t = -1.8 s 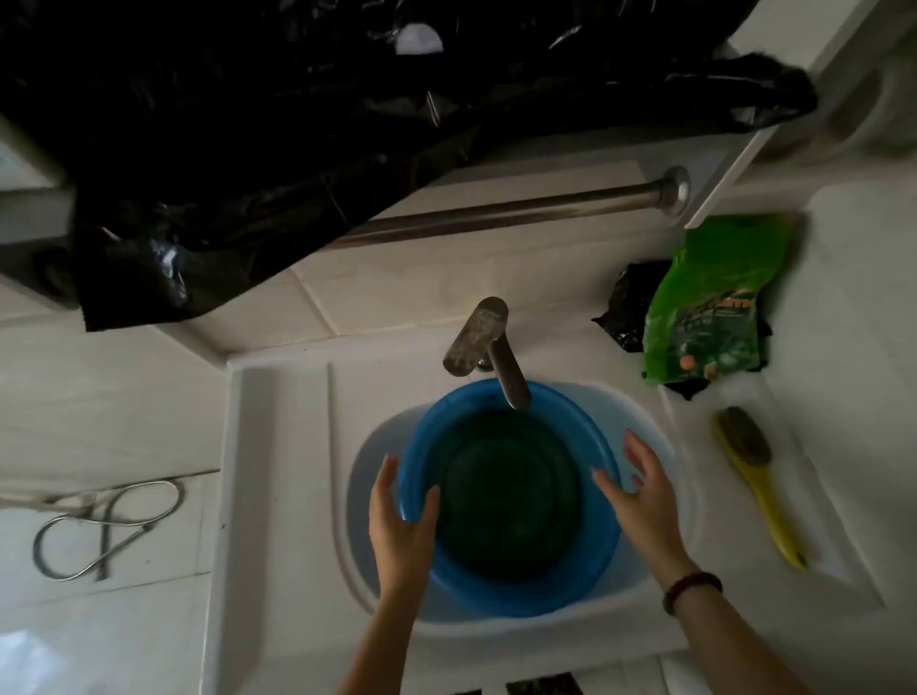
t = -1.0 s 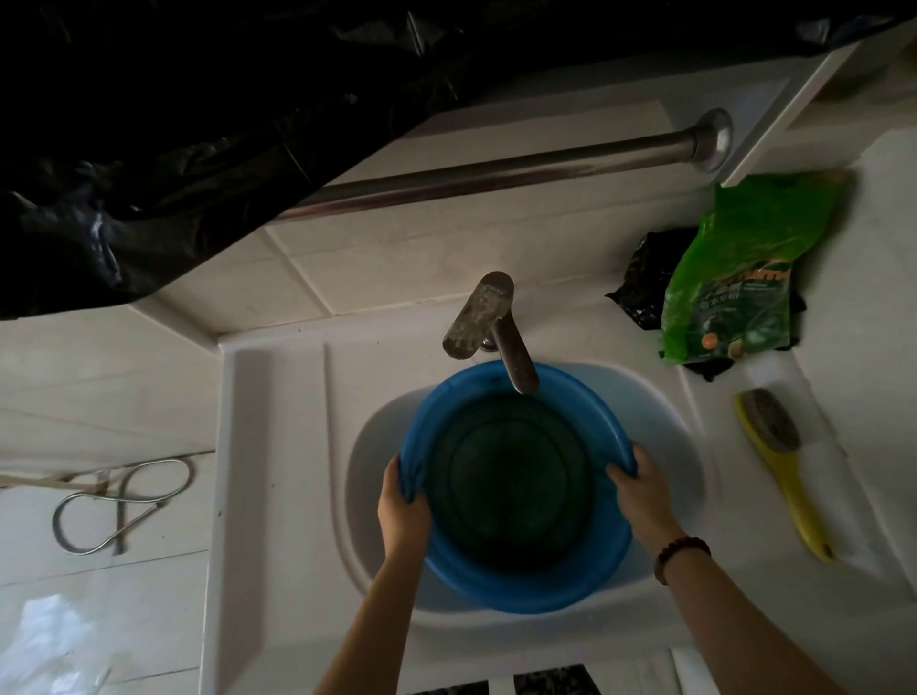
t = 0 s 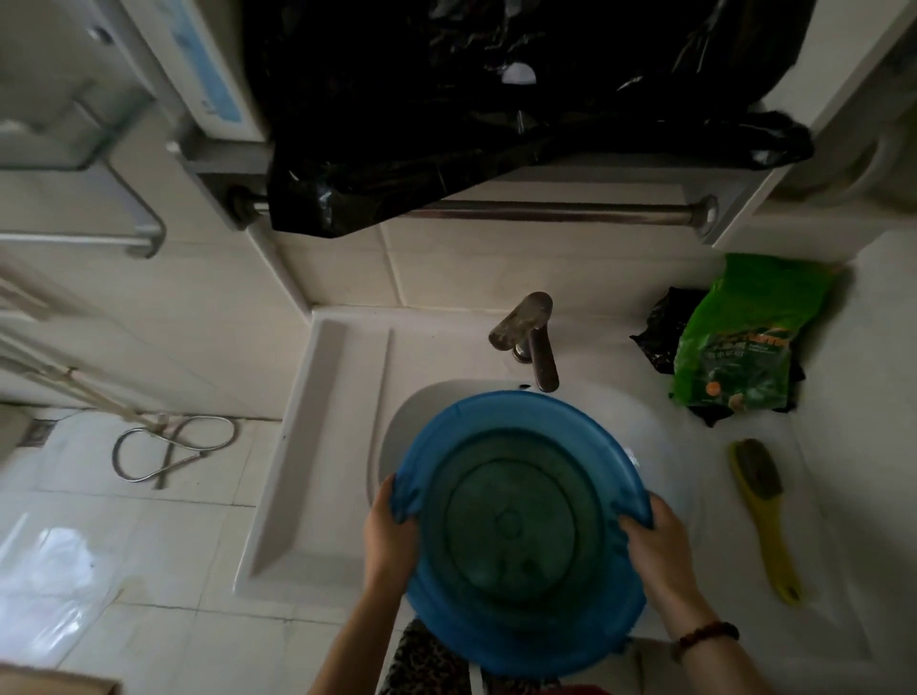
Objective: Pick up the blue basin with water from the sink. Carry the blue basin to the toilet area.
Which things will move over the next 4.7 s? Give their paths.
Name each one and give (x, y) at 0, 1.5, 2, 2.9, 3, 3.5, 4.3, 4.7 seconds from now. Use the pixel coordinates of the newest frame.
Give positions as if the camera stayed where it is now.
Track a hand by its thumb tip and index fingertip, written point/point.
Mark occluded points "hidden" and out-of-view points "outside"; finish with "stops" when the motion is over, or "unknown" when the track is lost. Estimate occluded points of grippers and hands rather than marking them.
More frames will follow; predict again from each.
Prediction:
blue plastic basin: (521, 533) outside outside outside outside outside outside outside
left hand: (415, 512)/(402, 475) outside outside outside outside outside outside outside
right hand: (622, 516)/(613, 503) (107, 613)/(80, 618) outside outside outside outside outside outside

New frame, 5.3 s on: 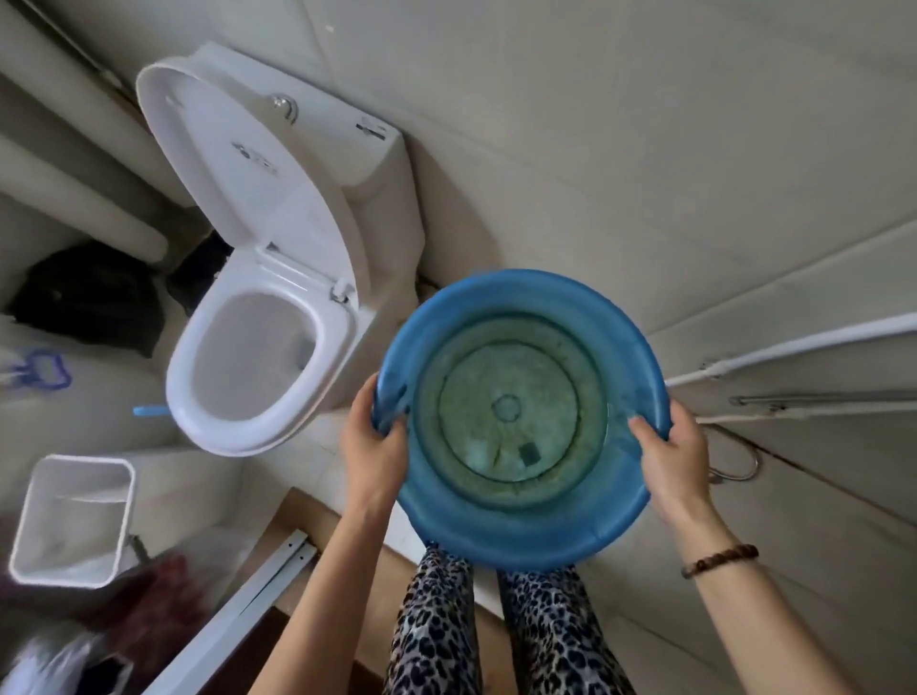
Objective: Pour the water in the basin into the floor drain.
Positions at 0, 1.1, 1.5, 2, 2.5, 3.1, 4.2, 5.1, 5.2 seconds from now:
blue plastic basin: (520, 418) (515, 426) (522, 411) (519, 407) (519, 405) (526, 404) stops
left hand: (396, 426)/(404, 373) (455, 421)/(449, 401) (466, 403)/(458, 383) (461, 398)/(457, 379) (461, 393)/(459, 379) (465, 393)/(464, 380) (469, 393)/(472, 385) (471, 386)/(476, 386) (474, 383)/(474, 387)
right hand: (635, 415)/(633, 398) (571, 421)/(570, 412) (572, 409)/(569, 400) (571, 406)/(567, 400) (571, 404)/(567, 398) (577, 403)/(573, 397) (578, 398)/(575, 399) (582, 392)/(583, 393) (585, 391)/(584, 390)

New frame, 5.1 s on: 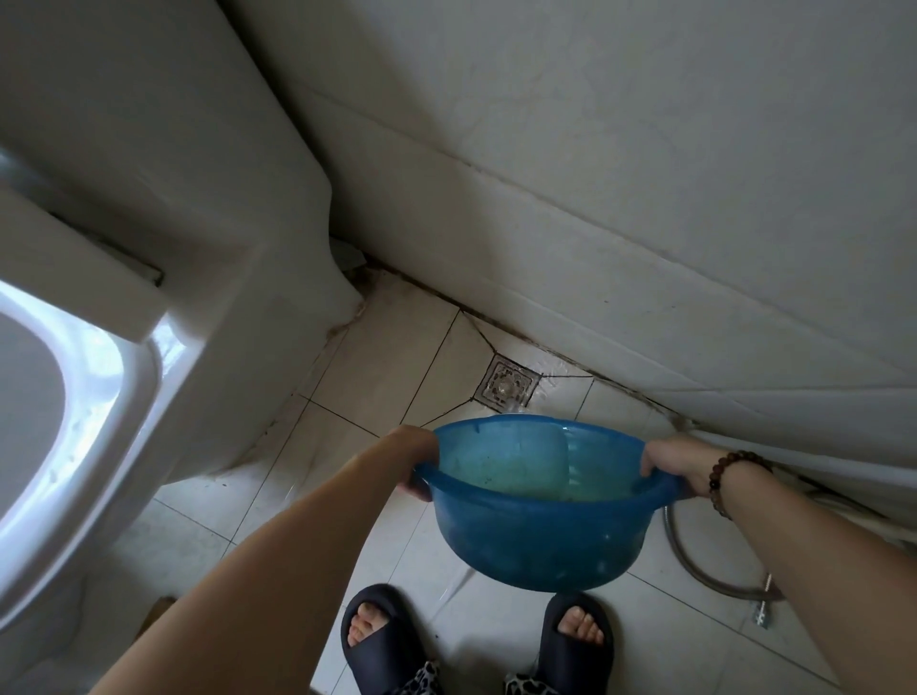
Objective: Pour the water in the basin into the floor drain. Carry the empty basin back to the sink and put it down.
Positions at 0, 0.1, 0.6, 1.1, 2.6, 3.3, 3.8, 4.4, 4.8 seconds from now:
blue plastic basin: (546, 502) (546, 502) (548, 506) (546, 506) (562, 550) hidden hidden hidden hidden
left hand: (430, 473)/(440, 476) (437, 467)/(439, 470) (429, 476)/(433, 484) (421, 462)/(429, 479) (219, 479)/(216, 348) unknown
right hand: (647, 482)/(646, 477) (654, 482)/(650, 475) (664, 474)/(655, 479) (667, 474)/(659, 476) outside unknown

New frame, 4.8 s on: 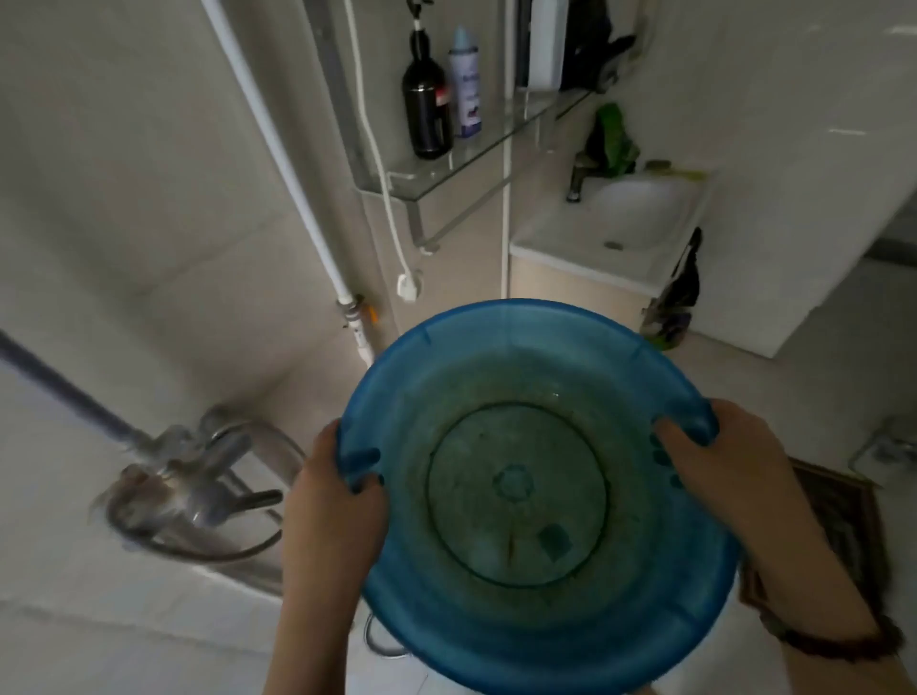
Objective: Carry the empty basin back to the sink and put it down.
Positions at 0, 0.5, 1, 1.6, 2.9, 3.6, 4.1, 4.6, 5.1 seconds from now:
blue plastic basin: (537, 499) (761, 390) (902, 306) outside (812, 114) (700, 144) (684, 174) (655, 192) (635, 212)
left hand: (370, 482)/(365, 419) (617, 338)/(620, 295) (776, 239)/(782, 216) (841, 182)/(840, 164) (737, 113)/(727, 100) (656, 154)/(638, 152) (655, 191)/(634, 195) (628, 208)/(613, 215) (615, 226)/(602, 233)
right hand: (648, 413)/(660, 424) (904, 357)/(911, 369) outside outside (870, 91)/(872, 88) (721, 122)/(720, 126) (696, 154)/(696, 156) (660, 167)/(662, 170) (641, 192)/(641, 194)

